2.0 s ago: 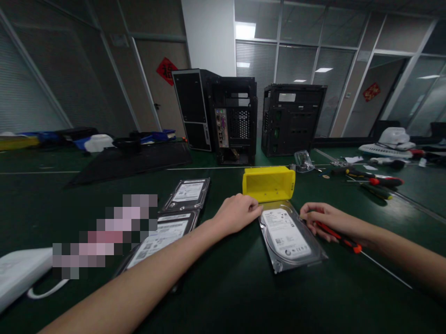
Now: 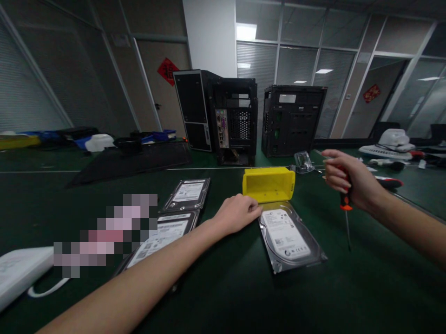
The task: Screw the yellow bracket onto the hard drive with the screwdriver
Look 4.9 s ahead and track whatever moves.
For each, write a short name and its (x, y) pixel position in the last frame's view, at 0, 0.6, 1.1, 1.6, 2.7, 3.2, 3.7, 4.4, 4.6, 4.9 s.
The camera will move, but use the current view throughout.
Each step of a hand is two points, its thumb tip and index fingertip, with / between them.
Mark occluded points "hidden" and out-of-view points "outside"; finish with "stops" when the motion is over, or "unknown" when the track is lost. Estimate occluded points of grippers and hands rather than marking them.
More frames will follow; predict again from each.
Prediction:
orange and black screwdriver: (346, 204) (314, 185) (311, 189) (312, 187) (311, 187) stops
left hand: (264, 210)/(253, 219) (264, 210)/(253, 220) (273, 218)/(270, 215) (277, 225)/(278, 218) (299, 218)/(303, 218) (304, 212)/(307, 221) (301, 215)/(305, 222) (298, 217)/(305, 222) stops
right hand: (328, 163)/(325, 156) (313, 143)/(312, 139) (313, 148)/(311, 144) (313, 145)/(312, 142) (310, 144)/(309, 141) (309, 145)/(308, 142) (307, 146)/(304, 143) (304, 167)/(300, 161) (301, 168)/(304, 162) (312, 159)/(302, 162)

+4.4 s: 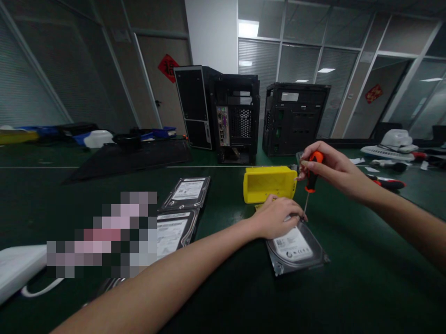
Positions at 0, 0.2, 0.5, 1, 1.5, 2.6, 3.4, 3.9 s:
left hand: (300, 218)/(307, 223) (300, 221)/(306, 224) (300, 221)/(306, 225) (302, 225)/(307, 225) (302, 228)/(309, 224) (303, 229)/(307, 225) (304, 222)/(307, 223) (307, 226)/(306, 222)
right hand: (308, 167)/(304, 160) (305, 168)/(307, 162) (316, 158)/(306, 161) (310, 168)/(301, 160) (317, 159)/(305, 162) (306, 167)/(300, 155) (314, 160)/(304, 151) (316, 164)/(313, 153)

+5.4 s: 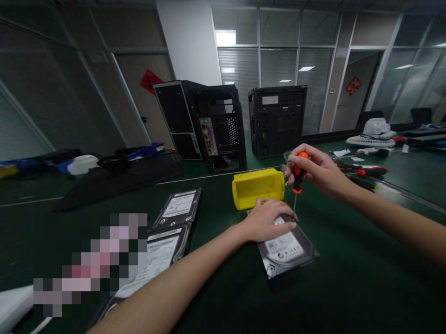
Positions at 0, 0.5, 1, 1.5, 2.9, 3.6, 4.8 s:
orange and black screwdriver: (298, 187) (296, 186) (299, 187) (297, 186) (305, 194) (315, 196) (312, 195)
left hand: (297, 225)/(297, 221) (298, 226)/(298, 222) (299, 226)/(299, 221) (301, 228)/(301, 222) (303, 229)/(302, 216) (306, 229)/(306, 216) (316, 238)/(312, 222)
right hand: (296, 161)/(290, 161) (299, 157)/(290, 161) (299, 158)/(289, 158) (295, 163)/(289, 168) (304, 188)/(296, 182) (317, 190)/(309, 186) (303, 176)/(296, 178)

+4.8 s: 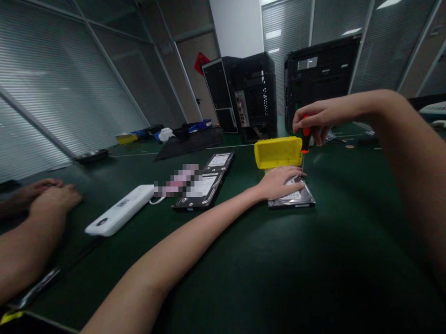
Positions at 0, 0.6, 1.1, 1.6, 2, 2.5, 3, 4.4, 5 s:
right hand: (298, 131)/(295, 134) (295, 127)/(295, 135) (289, 125)/(296, 135) (295, 125)/(299, 136) (289, 127)/(293, 134) (287, 126)/(292, 127) (291, 131)/(300, 135) (293, 129)/(300, 135) (292, 126)/(296, 134)

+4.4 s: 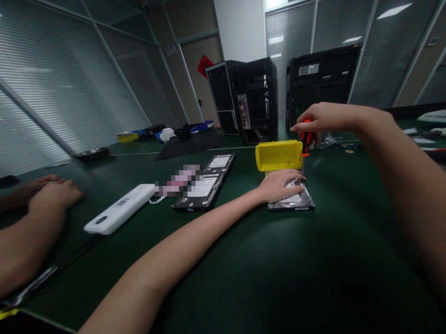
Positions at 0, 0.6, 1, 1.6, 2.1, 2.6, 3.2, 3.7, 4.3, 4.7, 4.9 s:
right hand: (293, 133)/(300, 139) (293, 130)/(296, 138) (291, 130)/(299, 139) (287, 134)/(296, 139) (288, 122)/(297, 138) (290, 125)/(293, 139) (286, 133)/(286, 141) (285, 127)/(287, 141) (283, 133)/(285, 144) (290, 129)/(295, 143) (292, 128)/(298, 142)

